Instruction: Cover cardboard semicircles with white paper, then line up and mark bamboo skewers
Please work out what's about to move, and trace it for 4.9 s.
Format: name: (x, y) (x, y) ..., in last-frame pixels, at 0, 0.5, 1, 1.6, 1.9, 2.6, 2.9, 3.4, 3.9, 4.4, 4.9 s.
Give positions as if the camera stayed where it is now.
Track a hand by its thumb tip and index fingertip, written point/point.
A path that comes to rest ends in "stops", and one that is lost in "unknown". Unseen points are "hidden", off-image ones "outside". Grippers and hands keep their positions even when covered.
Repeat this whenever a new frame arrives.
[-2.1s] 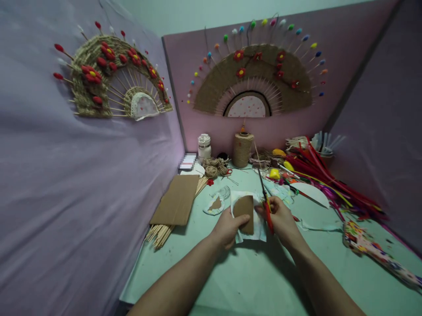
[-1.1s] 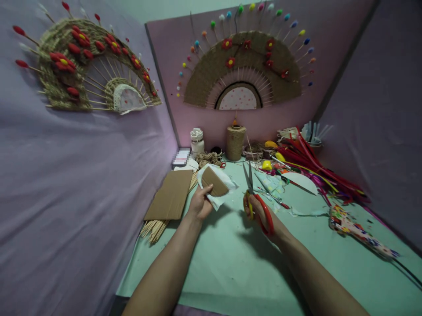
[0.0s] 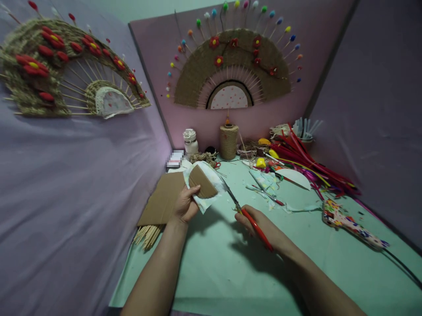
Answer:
cardboard semicircle with white paper backing: (203, 183) (203, 184) (204, 184) (203, 183) (203, 183) (204, 184) (208, 186) (208, 186) (212, 189) (214, 190) (216, 191)
left hand: (201, 185)/(197, 171) (200, 185)/(197, 170) (201, 185)/(198, 171) (202, 186)/(199, 172) (201, 185)/(198, 171) (202, 186)/(198, 171) (207, 188)/(202, 172) (206, 188)/(204, 172) (212, 191)/(209, 175) (214, 193)/(212, 177) (215, 195)/(214, 180)

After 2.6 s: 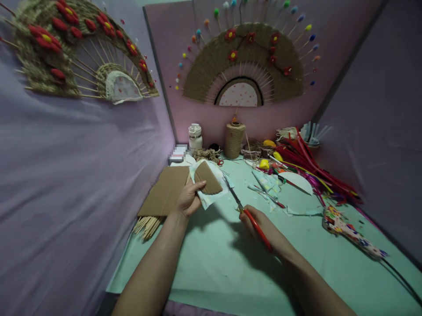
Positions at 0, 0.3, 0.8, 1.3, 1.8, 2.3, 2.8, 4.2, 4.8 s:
cardboard semicircle with white paper backing: (208, 179) (212, 181) (212, 181) (216, 185) (218, 186) (220, 188) (221, 190) (223, 193) (225, 197)
red and yellow handled scissors: (242, 208) (242, 208) (242, 208) (243, 209) (244, 208) (244, 208) (246, 206) (248, 205) (253, 202)
left hand: (207, 181)/(203, 166) (211, 184)/(206, 167) (211, 183)/(208, 168) (216, 187)/(214, 171) (218, 189)/(217, 173) (219, 191)/(218, 176) (221, 192)/(221, 178) (223, 195)/(223, 180) (225, 200)/(227, 184)
right hand: (237, 215)/(245, 222) (237, 212)/(245, 221) (237, 214)/(246, 223) (239, 212)/(244, 221) (241, 210)/(247, 222) (244, 211)/(244, 222) (245, 209)/(248, 221) (245, 208)/(251, 219) (249, 204)/(253, 218)

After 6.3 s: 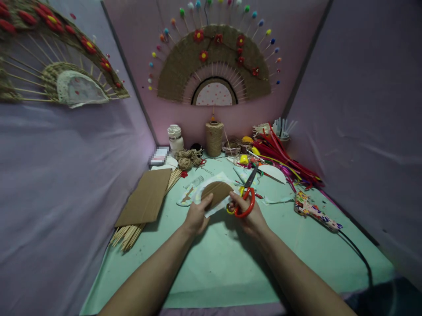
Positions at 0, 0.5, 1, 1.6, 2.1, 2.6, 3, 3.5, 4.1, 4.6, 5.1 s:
cardboard semicircle with white paper backing: (216, 193) (217, 202) (210, 196) (204, 146) (208, 163) (211, 166) (211, 167) (209, 165) (201, 162) (205, 167) (199, 167)
red and yellow handled scissors: (245, 190) (249, 186) (259, 187) (235, 194) (230, 199) (234, 196) (235, 196) (236, 195) (234, 195) stops
left hand: (214, 192)/(214, 185) (208, 199)/(214, 188) (216, 196)/(213, 189) (216, 153)/(208, 134) (213, 161)/(211, 153) (216, 163)/(214, 155) (216, 164)/(213, 156) (213, 163)/(211, 154) (205, 159)/(204, 149) (210, 166)/(210, 154) (203, 164)/(202, 153)
right hand: (232, 191)/(236, 193) (230, 195)/(240, 193) (238, 188)/(245, 190) (235, 208)/(222, 201) (231, 202)/(221, 207) (234, 196)/(223, 206) (236, 195)/(226, 207) (236, 196)/(232, 209) (232, 201)/(233, 213) (234, 201)/(234, 212) (229, 203)/(237, 213)

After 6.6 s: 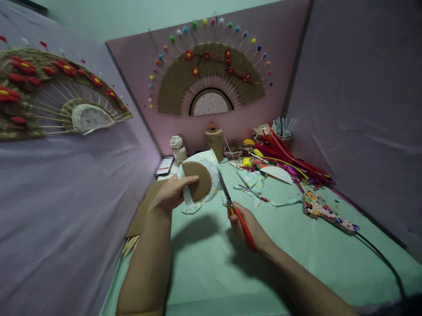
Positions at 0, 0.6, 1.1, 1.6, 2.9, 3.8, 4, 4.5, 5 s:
cardboard semicircle with white paper backing: (198, 181) (200, 184) (198, 187) (196, 188) (191, 193) (188, 199) stops
red and yellow handled scissors: (230, 204) (231, 204) (228, 205) (228, 206) (226, 209) (226, 212) stops
left hand: (198, 177)/(199, 171) (199, 182)/(202, 177) (195, 180)/(197, 175) (193, 180)/(197, 176) (191, 187)/(197, 183) (192, 196)/(197, 193) (192, 195)/(200, 191) (191, 192)/(195, 190) (193, 197)/(199, 192)
right hand: (226, 214)/(235, 220) (228, 213)/(236, 221) (228, 218)/(232, 222) (227, 218)/(234, 223) (222, 225)/(232, 224) (219, 227)/(231, 225) (219, 228)/(231, 226) (219, 225)/(238, 225) (220, 230)/(233, 225)

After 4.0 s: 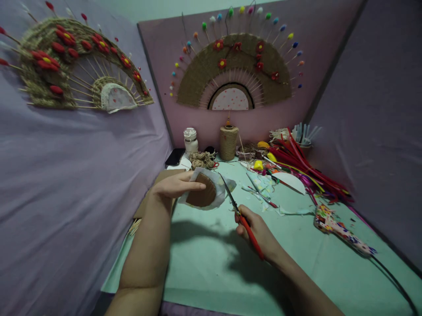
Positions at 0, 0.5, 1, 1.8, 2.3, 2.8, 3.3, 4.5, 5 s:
cardboard semicircle with white paper backing: (202, 190) (200, 190) (199, 193) (218, 191) (239, 194) (224, 187) (218, 209) (199, 173) (199, 175)
red and yellow handled scissors: (237, 210) (239, 209) (236, 210) (260, 195) (276, 193) (266, 194) (256, 199) (231, 221) (232, 221)
left hand: (207, 187)/(213, 185) (206, 184)/(208, 183) (207, 189)/(211, 185) (223, 183)/(224, 181) (229, 197)/(236, 186) (223, 189)/(220, 176) (210, 206)/(215, 196) (197, 175)/(197, 172) (198, 176)/(198, 174)
right hand: (230, 225)/(240, 224) (229, 221)/(247, 225) (229, 226)/(242, 223) (248, 198)/(249, 206) (253, 195)/(264, 199) (246, 200)/(253, 201) (239, 211)/(242, 208) (226, 230)/(237, 235) (227, 230)/(238, 236)

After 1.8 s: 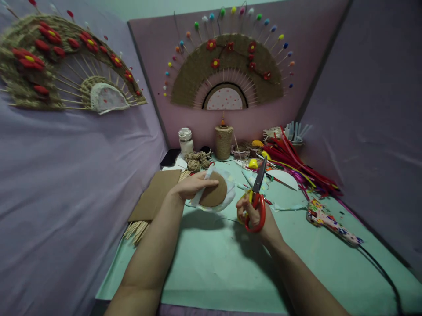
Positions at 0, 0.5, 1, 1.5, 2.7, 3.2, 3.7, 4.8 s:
cardboard semicircle with white paper backing: (214, 190) (234, 193) (220, 186) (214, 208) (194, 173) (195, 175) (195, 176) (196, 190)
red and yellow handled scissors: (255, 193) (270, 191) (261, 192) (251, 197) (228, 219) (228, 220) (227, 220) (249, 212)
left hand: (219, 183)/(220, 180) (224, 196)/(232, 185) (219, 188)/(215, 175) (206, 205)/(211, 195) (193, 175)/(193, 172) (193, 177)/(194, 174) (194, 178)/(193, 174) (189, 193)/(192, 185)
right hand: (243, 196)/(244, 204) (248, 193)/(258, 197) (241, 198)/(248, 199) (234, 209)/(237, 206) (222, 228)/(233, 233) (224, 228)/(235, 234) (223, 229)/(235, 234) (244, 231)/(249, 225)

